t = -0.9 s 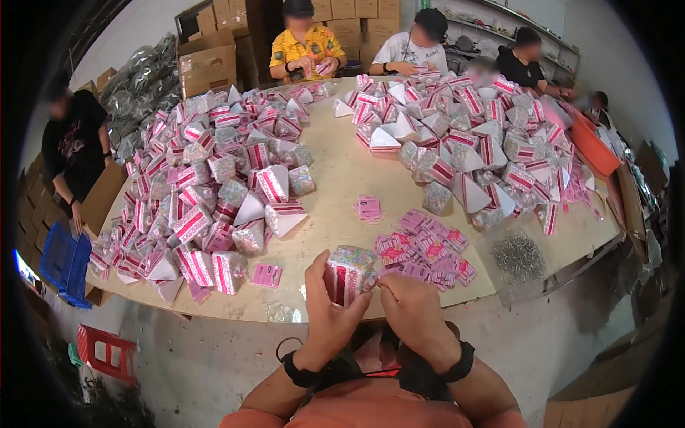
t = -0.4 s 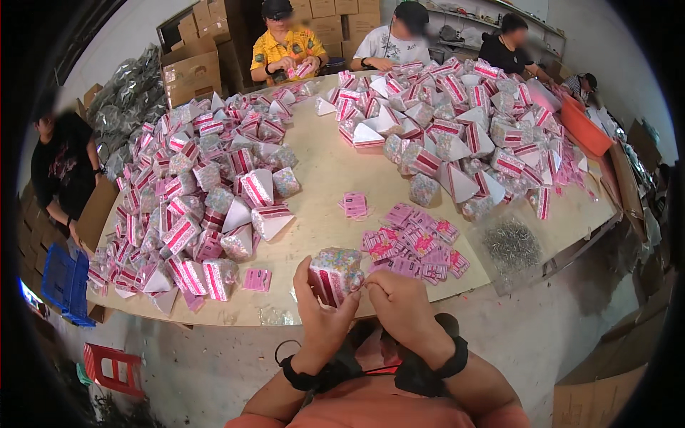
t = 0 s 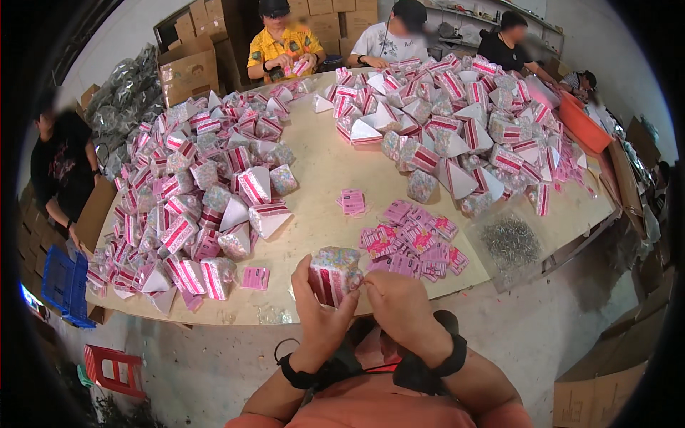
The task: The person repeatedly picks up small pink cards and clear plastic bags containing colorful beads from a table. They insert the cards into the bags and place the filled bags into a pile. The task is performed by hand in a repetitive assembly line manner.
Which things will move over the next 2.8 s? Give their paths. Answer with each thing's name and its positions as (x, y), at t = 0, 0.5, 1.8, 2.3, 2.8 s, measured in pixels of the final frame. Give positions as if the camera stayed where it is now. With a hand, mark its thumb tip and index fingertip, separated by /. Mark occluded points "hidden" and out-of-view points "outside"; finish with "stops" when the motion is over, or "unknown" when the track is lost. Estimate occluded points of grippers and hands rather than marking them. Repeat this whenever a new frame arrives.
bagged pink-striped cake slice with colorful beads: (335, 276) (336, 276) (339, 285) (346, 289) (347, 282)
left hand: (352, 294)/(309, 259) (351, 292)/(309, 255) (354, 300)/(315, 264) (357, 303)/(325, 269) (351, 294)/(327, 264)
right hand: (370, 286)/(369, 284) (368, 287)/(371, 286) (371, 291)/(374, 291) (375, 300)/(375, 303) (361, 294)/(357, 293)

